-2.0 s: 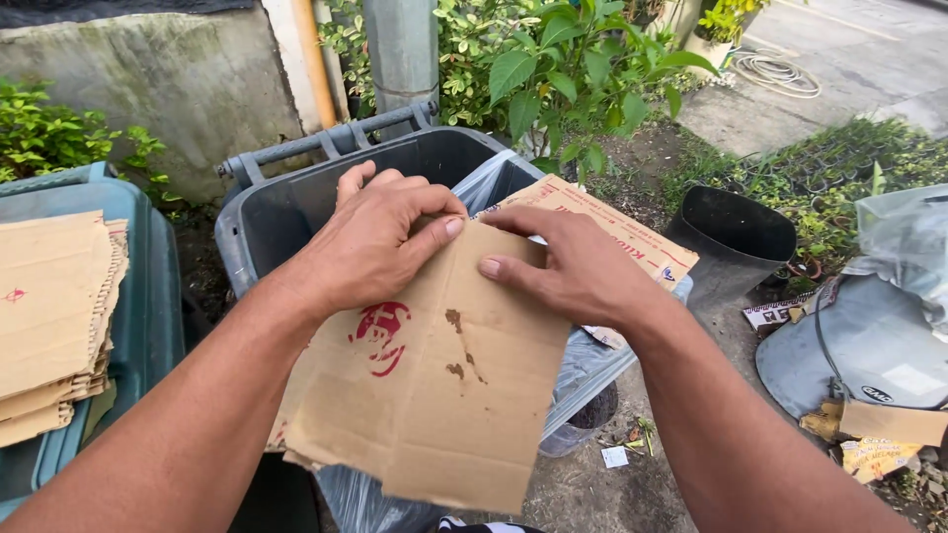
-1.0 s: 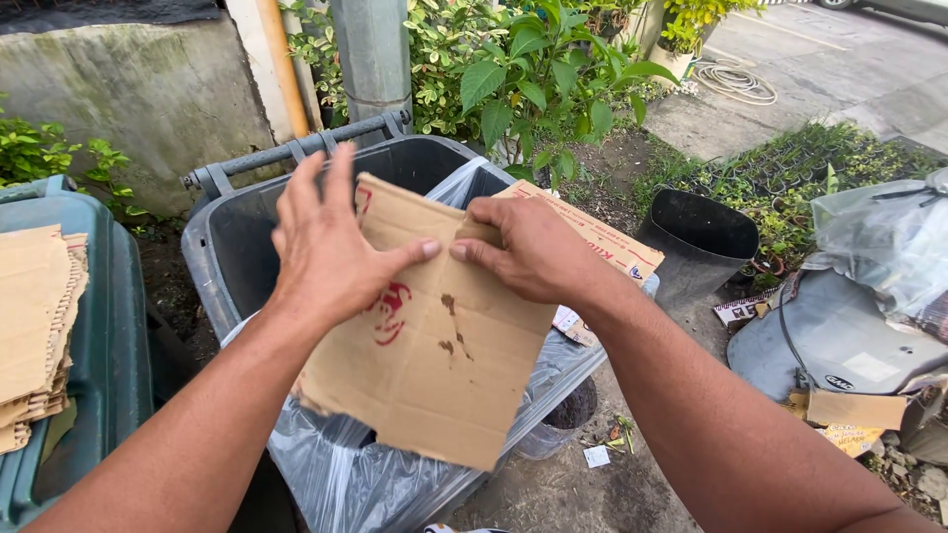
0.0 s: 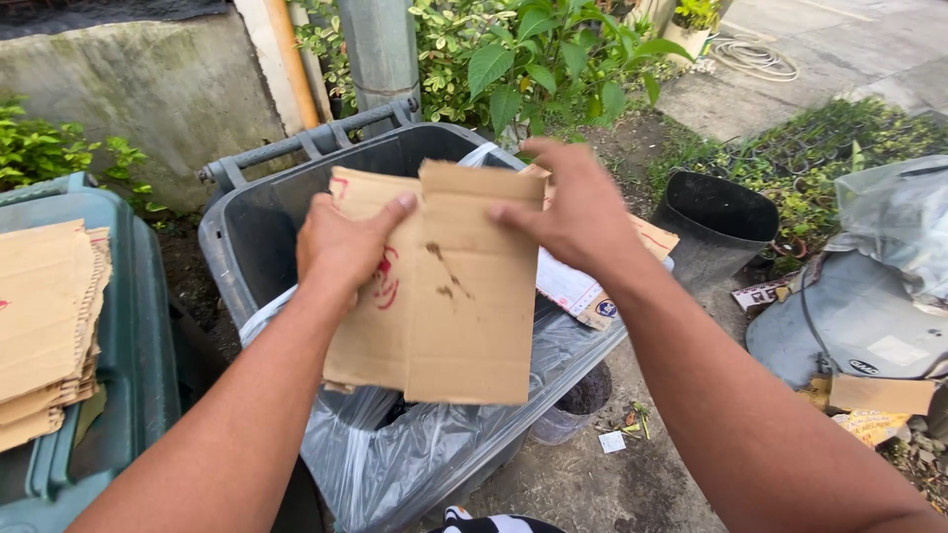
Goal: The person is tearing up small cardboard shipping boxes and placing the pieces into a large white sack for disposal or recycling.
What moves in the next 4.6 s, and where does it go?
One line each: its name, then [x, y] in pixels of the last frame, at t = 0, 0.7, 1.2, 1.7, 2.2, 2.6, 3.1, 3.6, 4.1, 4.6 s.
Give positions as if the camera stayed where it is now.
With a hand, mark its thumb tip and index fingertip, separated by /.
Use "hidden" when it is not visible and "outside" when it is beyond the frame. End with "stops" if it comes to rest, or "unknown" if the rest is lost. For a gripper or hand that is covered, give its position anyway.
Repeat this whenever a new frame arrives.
brown cardboard piece with red stamp and stains: [434, 289] [407, 295] [395, 320] [404, 290] [396, 277] [380, 174] [376, 269] [21, 221] [10, 271] [103, 256]
Kilobox Small cardboard panel: [592, 281] [592, 281] [592, 281] [592, 281] [592, 281] [592, 281] [592, 281] [592, 281] [542, 228] [569, 224]
left hand: [420, 214]/[355, 219] [380, 232]/[343, 251] [371, 265]/[330, 294] [369, 263]/[335, 293] [358, 267]/[321, 299] [355, 286]/[316, 299] [343, 263]/[365, 265] [47, 247]/outside [149, 311]/[73, 266] [385, 232]/[364, 225]
right hand: [492, 243]/[501, 206] [463, 262]/[450, 254] [437, 290]/[425, 283] [443, 263]/[435, 258] [436, 284]/[427, 278] [414, 254]/[406, 244] [402, 283]/[397, 262] [421, 292]/[440, 270] [544, 248]/[550, 245] [616, 262]/[637, 264]

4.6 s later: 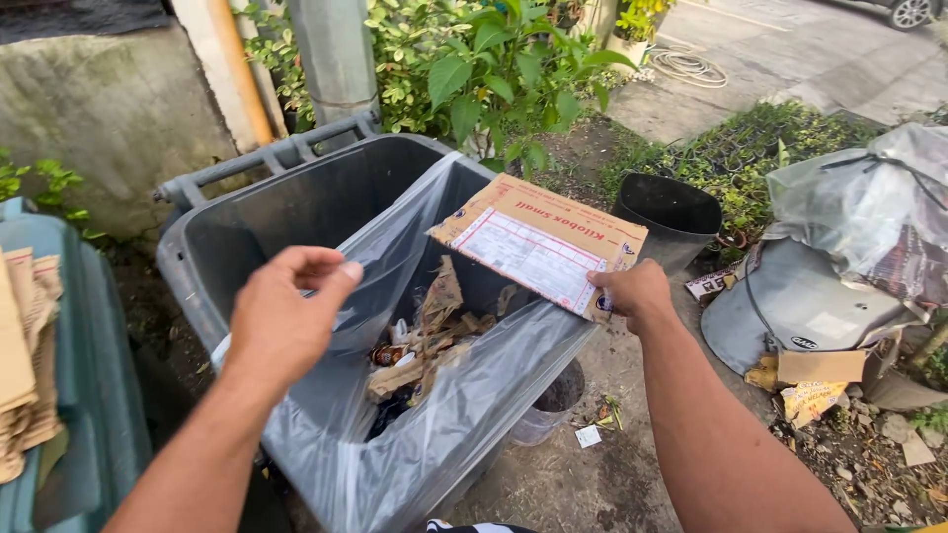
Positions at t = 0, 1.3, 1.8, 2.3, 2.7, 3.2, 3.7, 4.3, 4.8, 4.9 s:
Kilobox Small cardboard panel: [541, 244] [553, 245] [595, 249] [558, 296] [583, 338] [588, 346] [572, 342] [568, 298] [602, 289] [603, 291]
left hand: [351, 266]/[330, 258] [379, 237]/[391, 214] [423, 273]/[425, 247] [354, 213]/[362, 221] [398, 181]/[403, 209] [410, 218]/[423, 241] [417, 225]/[415, 238] [392, 290]/[411, 299] [499, 324]/[492, 329] [518, 330]/[510, 329]
right hand: [593, 277]/[614, 277] [602, 230]/[582, 209] [612, 161]/[615, 159] [582, 161]/[569, 170] [503, 194]/[505, 211] [475, 213]/[499, 234] [478, 239]/[487, 240] [463, 274]/[467, 251] [493, 284]/[492, 251] [493, 294]/[500, 264]

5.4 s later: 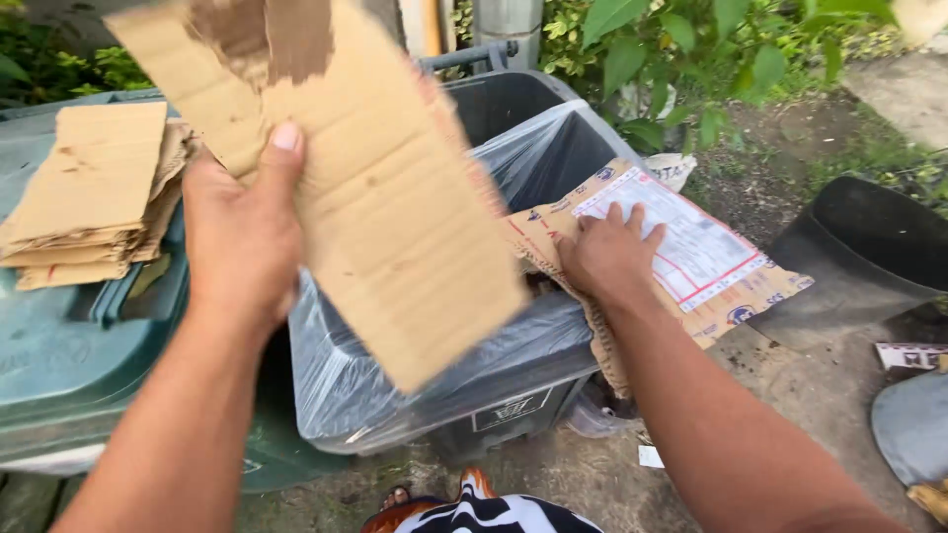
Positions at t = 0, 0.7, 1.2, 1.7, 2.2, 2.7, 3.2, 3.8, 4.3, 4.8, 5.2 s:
Kilobox Small cardboard panel: [659, 266] [666, 259] [651, 269] [639, 280] [510, 112] [519, 204] [515, 268] [503, 309] [520, 291] [535, 318] [529, 288]
torn cardboard flap with dark patch: [333, 178] [41, 147] [117, 196] [83, 219] stops
left hand: [299, 148]/[303, 134] [16, 108]/outside [141, 174]/[92, 149] [480, 270]/[471, 262] [557, 167]/[481, 108] [447, 163]/[481, 161] [466, 207]/[491, 211] [524, 174]/[518, 100] [500, 130]/[495, 122] [574, 169]/[536, 119] [556, 139]/[533, 99]
right hand: [557, 241]/[583, 223] [572, 242]/[596, 221] [666, 220]/[684, 206] [717, 278]/[761, 290] [651, 234]/[665, 218] [600, 143]/[649, 86] [600, 134]/[623, 54] [547, 195]/[562, 181] [571, 135]/[559, 143] [572, 130]/[546, 144] [606, 87]/[597, 111]

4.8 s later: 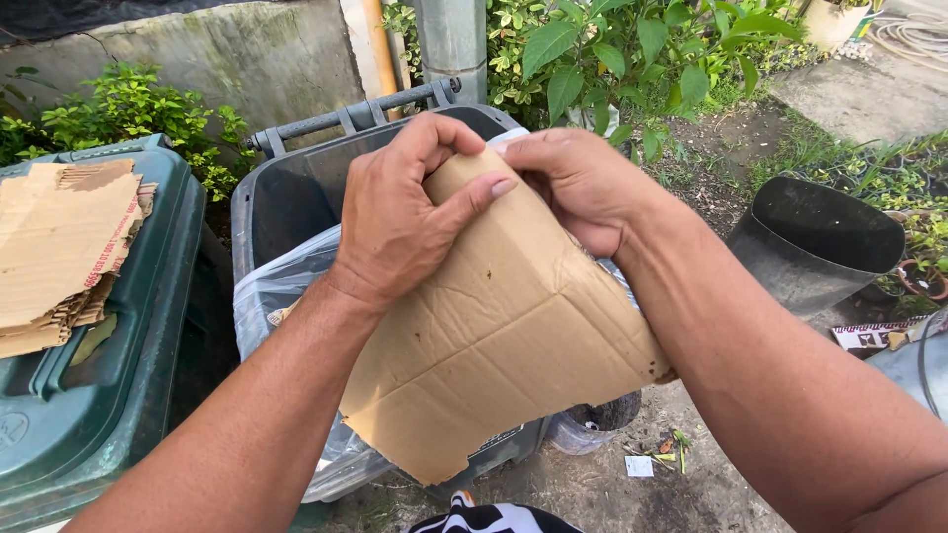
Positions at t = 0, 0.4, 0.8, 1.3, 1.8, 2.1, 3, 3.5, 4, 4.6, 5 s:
Kilobox Small cardboard panel: [489, 318] [482, 291] [471, 134] [521, 221] [490, 172] [457, 160] [478, 179] [466, 241] [406, 286] [279, 172] [355, 165]
torn shipping label strip: hidden hidden hidden hidden hidden hidden hidden hidden [624, 181] [595, 189] [503, 341]
left hand: [503, 179]/[465, 139] [487, 155]/[463, 122] [443, 81]/[424, 80] [453, 225]/[457, 249] [440, 230]/[443, 247] [429, 223]/[435, 237] [436, 265]/[455, 287] [415, 298]/[429, 321] [309, 339]/[328, 367] [171, 257]/[202, 277] [255, 238]/[288, 252]
right hand: [502, 145]/[482, 160] [526, 106]/[522, 128] [507, 148]/[517, 159] [457, 282]/[462, 285] [503, 248]/[505, 268] [513, 234]/[511, 251] [493, 222]/[498, 229] [536, 187]/[541, 197] [687, 159]/[694, 159] [662, 177]/[651, 169] [527, 301]/[529, 310]

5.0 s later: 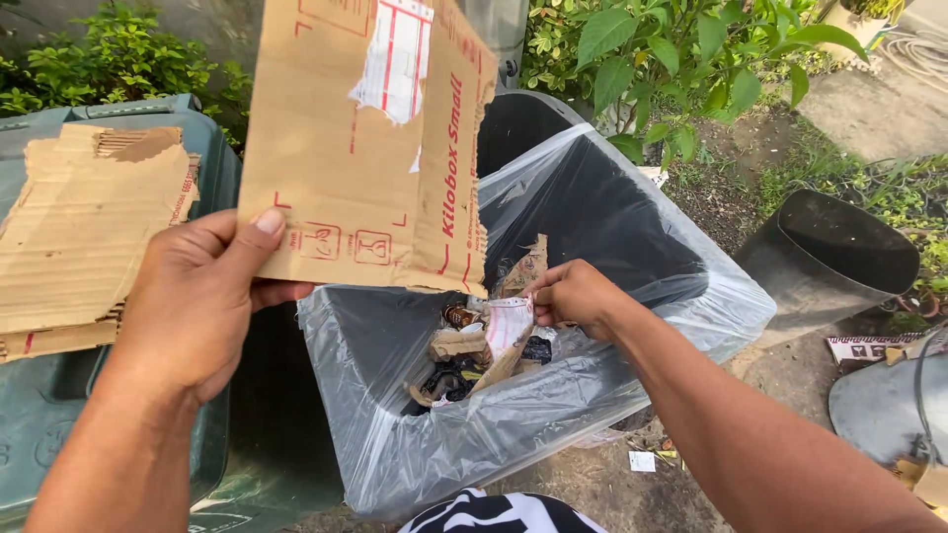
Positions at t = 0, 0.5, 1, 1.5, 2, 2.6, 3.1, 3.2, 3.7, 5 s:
Kilobox Small cardboard panel: [378, 141] [414, 166] [477, 191] [513, 271] [497, 292] [493, 324] [500, 273] [512, 249] [502, 266] [463, 227]
torn shipping label strip: [507, 329] [488, 336] hidden hidden hidden hidden hidden hidden hidden hidden
left hand: [272, 210]/[304, 227] [316, 247]/[348, 254] [349, 273]/[387, 280] [458, 129]/[438, 48] [536, 126]/[524, 141] [498, 161]/[484, 177] [467, 121]/[447, 99] [459, 119]/[387, 70] [466, 141]/[430, 164] [400, 175]/[382, 212]
right hand: [534, 290]/[535, 300] [548, 299]/[536, 285] [654, 81]/[606, 105] [540, 131]/[564, 131] [533, 176]/[560, 168] [507, 196]/[529, 180] [538, 193]/[520, 182] [547, 185]/[530, 172] [531, 204]/[516, 184] [484, 233]/[471, 223]

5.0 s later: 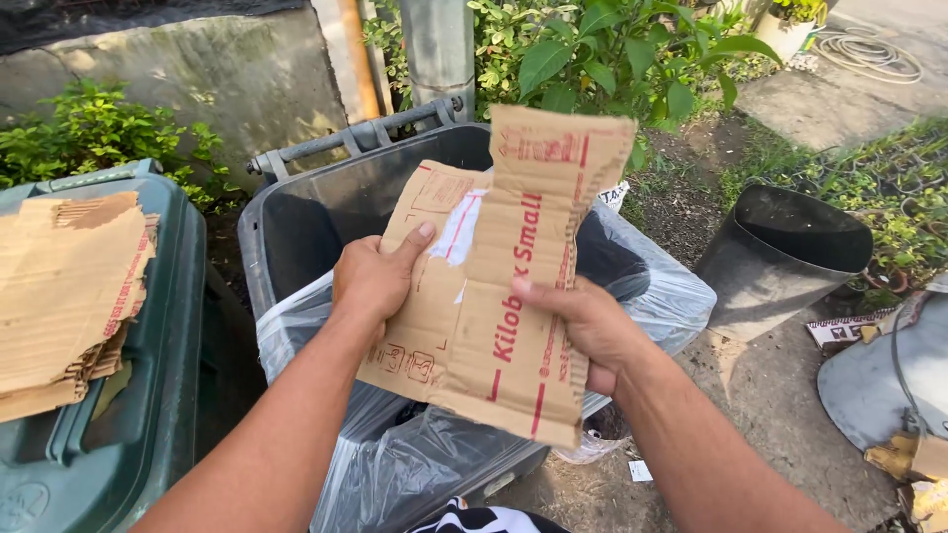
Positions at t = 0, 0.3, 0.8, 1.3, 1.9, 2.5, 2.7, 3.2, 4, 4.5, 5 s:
Kilobox Small cardboard panel: [496, 274] [452, 340] [505, 300] [295, 376] [175, 236] [137, 283] [178, 271] [214, 249] [451, 292] outside outside
stack of torn cardboard pieces: [67, 370] [67, 370] [67, 370] [67, 370] [67, 370] [189, 356] [221, 334] [249, 304] [425, 285] [631, 441] outside
left hand: [434, 228]/[414, 261] [416, 265]/[385, 284] [348, 286]/[352, 294] [195, 342]/[260, 336] outside [81, 306]/[48, 333] [140, 293]/[105, 320] [168, 257]/[132, 260] [409, 281]/[433, 228] [697, 464]/[740, 501] outside
right hand: [521, 281]/[505, 271] [485, 354]/[449, 334] [490, 301]/[475, 295] [278, 360]/[292, 335] [176, 229]/[167, 214] [157, 285]/[170, 294] [198, 270]/[198, 280] [228, 252]/[226, 255] [487, 278]/[471, 266] outside/[790, 511] outside

